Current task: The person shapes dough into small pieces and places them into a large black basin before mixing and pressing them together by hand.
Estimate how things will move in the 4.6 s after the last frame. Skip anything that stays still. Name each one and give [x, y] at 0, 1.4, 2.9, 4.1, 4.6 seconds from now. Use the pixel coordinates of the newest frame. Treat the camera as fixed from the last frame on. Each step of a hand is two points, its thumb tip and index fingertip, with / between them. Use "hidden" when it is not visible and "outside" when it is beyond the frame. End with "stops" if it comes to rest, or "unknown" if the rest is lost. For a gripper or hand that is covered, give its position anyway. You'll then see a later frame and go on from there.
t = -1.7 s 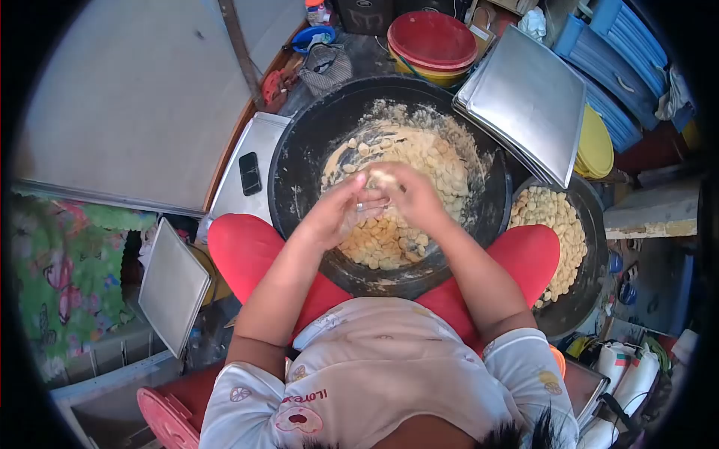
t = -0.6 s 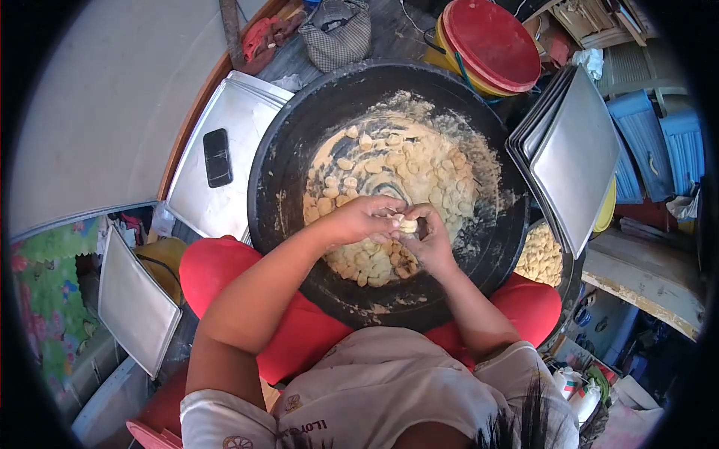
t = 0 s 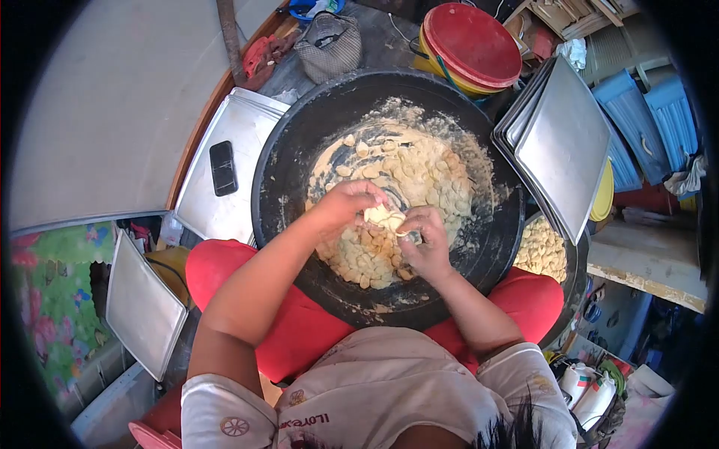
left hand: [380, 198]/[387, 197] [387, 218]/[393, 210] [393, 224]/[393, 225] [390, 236]/[394, 224] [391, 233]/[395, 223]
right hand: [403, 237]/[403, 228] [416, 216]/[415, 203] [396, 230]/[399, 217] [402, 230]/[405, 219] [404, 228]/[406, 219]

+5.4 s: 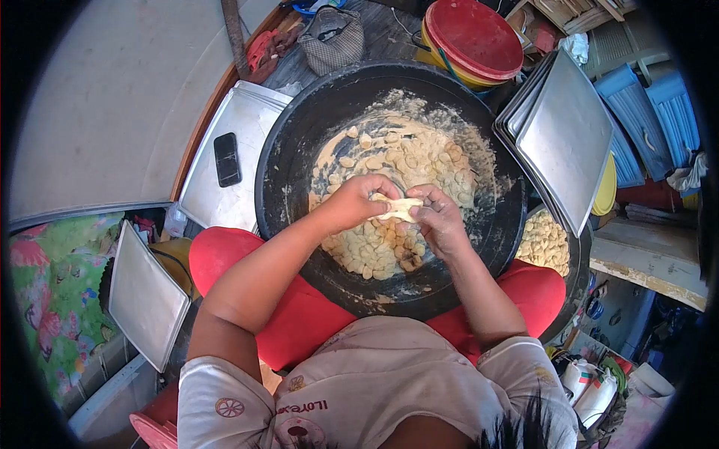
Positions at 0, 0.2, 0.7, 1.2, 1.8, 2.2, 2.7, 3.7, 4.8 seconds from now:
small pale dough lump: [398, 208] [394, 208] [403, 208] [411, 214] [335, 167] [361, 180] [386, 217] hidden hidden
pile of small dough pieces: [389, 194] [389, 194] [389, 194] [389, 194] [389, 194] [389, 194] [389, 194] [380, 191] [373, 204]
left hand: [393, 207]/[396, 203] [393, 206]/[397, 198] [395, 212]/[396, 202] [389, 215]/[392, 209] [345, 145]/[352, 153] [349, 135]/[376, 162] [386, 176]/[397, 196] [358, 186]/[348, 162] [358, 199]/[349, 175]
right hand: [413, 209]/[409, 196] [412, 207]/[408, 195] [397, 220]/[403, 203] [407, 216]/[412, 210] [442, 189]/[440, 186] [410, 204]/[413, 186] [385, 218]/[388, 206] [385, 194]/[366, 209] [408, 175]/[408, 161]

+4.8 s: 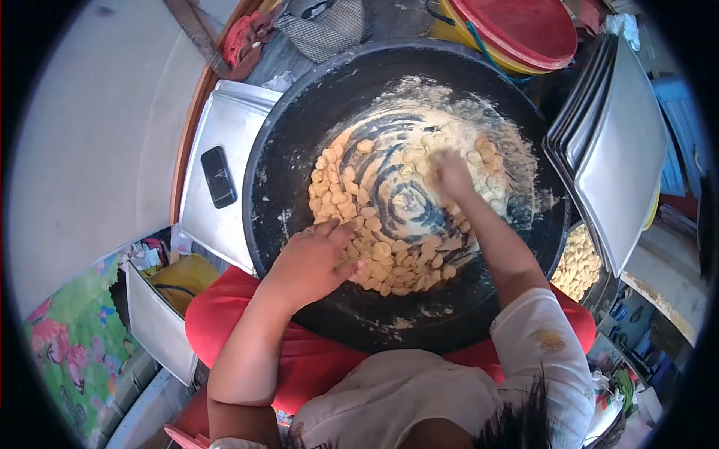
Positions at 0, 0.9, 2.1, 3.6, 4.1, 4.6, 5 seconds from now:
large pale dough lump: hidden hidden [405, 318] [386, 296] [395, 294] [394, 283] [356, 245]
pile of small dough pieces: [388, 224] [388, 222] [410, 258] stops
left hand: [360, 263]/[349, 224] [363, 257]/[353, 221] [398, 325]/[432, 290] [385, 304]/[408, 273] [392, 309]/[420, 270] [397, 304]/[408, 254] [370, 275]/[377, 222]
right hand: [430, 182]/[430, 164] [426, 193]/[424, 168] [428, 355]/[438, 300] [435, 333]/[440, 316] [417, 347]/[416, 336] [412, 324]/[435, 274] [418, 316]/[421, 277]

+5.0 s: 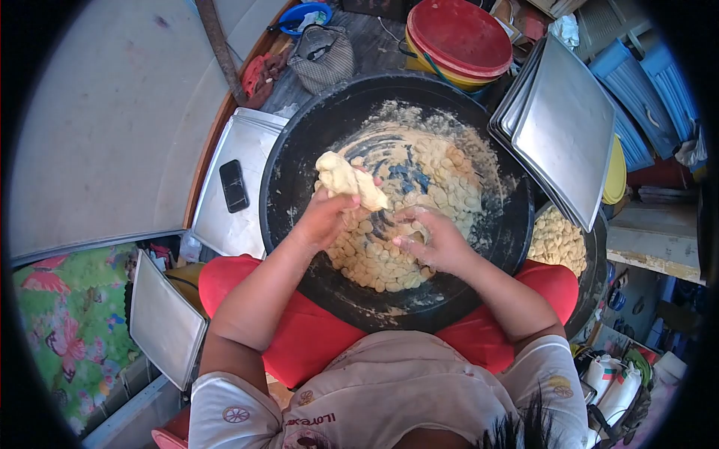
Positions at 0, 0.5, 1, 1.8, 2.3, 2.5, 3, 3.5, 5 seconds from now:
large pale dough lump: [351, 182] [387, 215] [378, 212] [405, 232] [397, 236] [397, 236] [452, 190] [449, 188] hidden
left hand: [361, 198]/[364, 171] [385, 239]/[397, 200] [368, 200]/[382, 189] [385, 252]/[405, 207] [391, 243]/[398, 195] [392, 240]/[399, 205] [378, 221]/[377, 214] [362, 213]/[372, 201] [355, 212]/[351, 194]
right hand: [401, 244]/[399, 211] [406, 244]/[402, 226] [405, 267]/[405, 253] [423, 207]/[420, 197] [409, 237]/[399, 218] [414, 233]/[409, 220] [454, 192]/[451, 183] [438, 190]/[444, 165] [382, 239]/[394, 233]

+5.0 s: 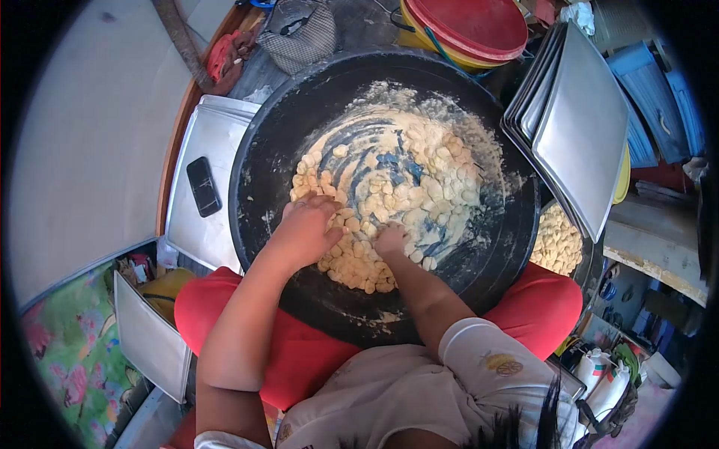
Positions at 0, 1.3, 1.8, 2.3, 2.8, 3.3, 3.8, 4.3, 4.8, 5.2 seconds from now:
pale dough lump: hidden [398, 233] [374, 218] [359, 246] [339, 209] [361, 235] [335, 208] [362, 261] [331, 219] hidden
pile of small dough pieces: [380, 213] [377, 218] [376, 227] [376, 227] [376, 227] [376, 227] [376, 227] [376, 227] [376, 227] [368, 218]
left hand: [342, 231]/[336, 206] [351, 237]/[347, 214] [361, 230]/[373, 194] [362, 248]/[369, 218] [324, 195]/[327, 189] [360, 219]/[365, 215] [335, 189]/[340, 182] [374, 256]/[392, 229] [342, 228]/[342, 211] [320, 248]/[328, 221]
right hand: [371, 238]/[383, 231] [393, 244]/[389, 225] [406, 202]/[400, 193] [368, 258]/[376, 218] [432, 234]/[448, 229] [375, 229]/[379, 202] [501, 206]/[501, 182] [371, 248]/[371, 210] [411, 201]/[409, 179] [389, 224]/[388, 211]

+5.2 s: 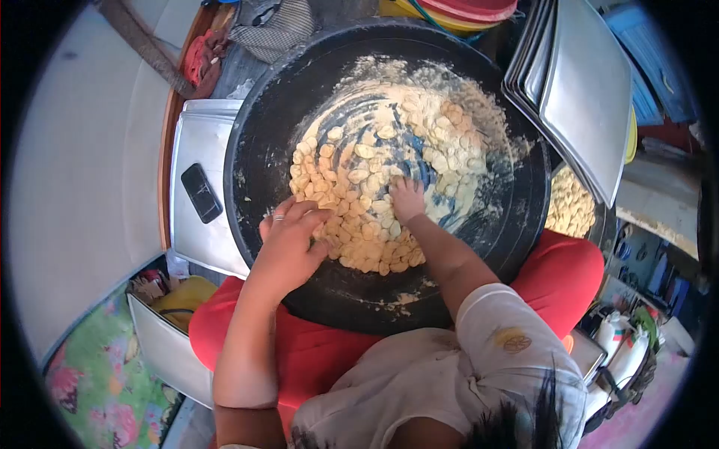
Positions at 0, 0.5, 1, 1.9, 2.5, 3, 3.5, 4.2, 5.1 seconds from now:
small pale dough lump: hidden hidden hidden [389, 135] [351, 184] [320, 184] hidden hidden hidden
pile of small dough pieces: [373, 199] [380, 205] [378, 199] [380, 197] [380, 197] [380, 197] [375, 194] [388, 211] [353, 194]
left hand: [324, 245]/[328, 215] [318, 243]/[322, 218] [315, 227]/[313, 203] [329, 225]/[327, 203] [358, 206]/[339, 167] [321, 191]/[318, 172] [346, 251]/[337, 236] [331, 180]/[311, 168] [306, 187]/[306, 187]
right hand: [395, 202]/[393, 189] [426, 175]/[418, 161] [403, 217]/[407, 211] [390, 149]/[399, 131] [365, 183]/[354, 163] [442, 126]/[438, 113] [365, 142]/[383, 124] [457, 209]/[459, 206] [338, 152]/[343, 138]

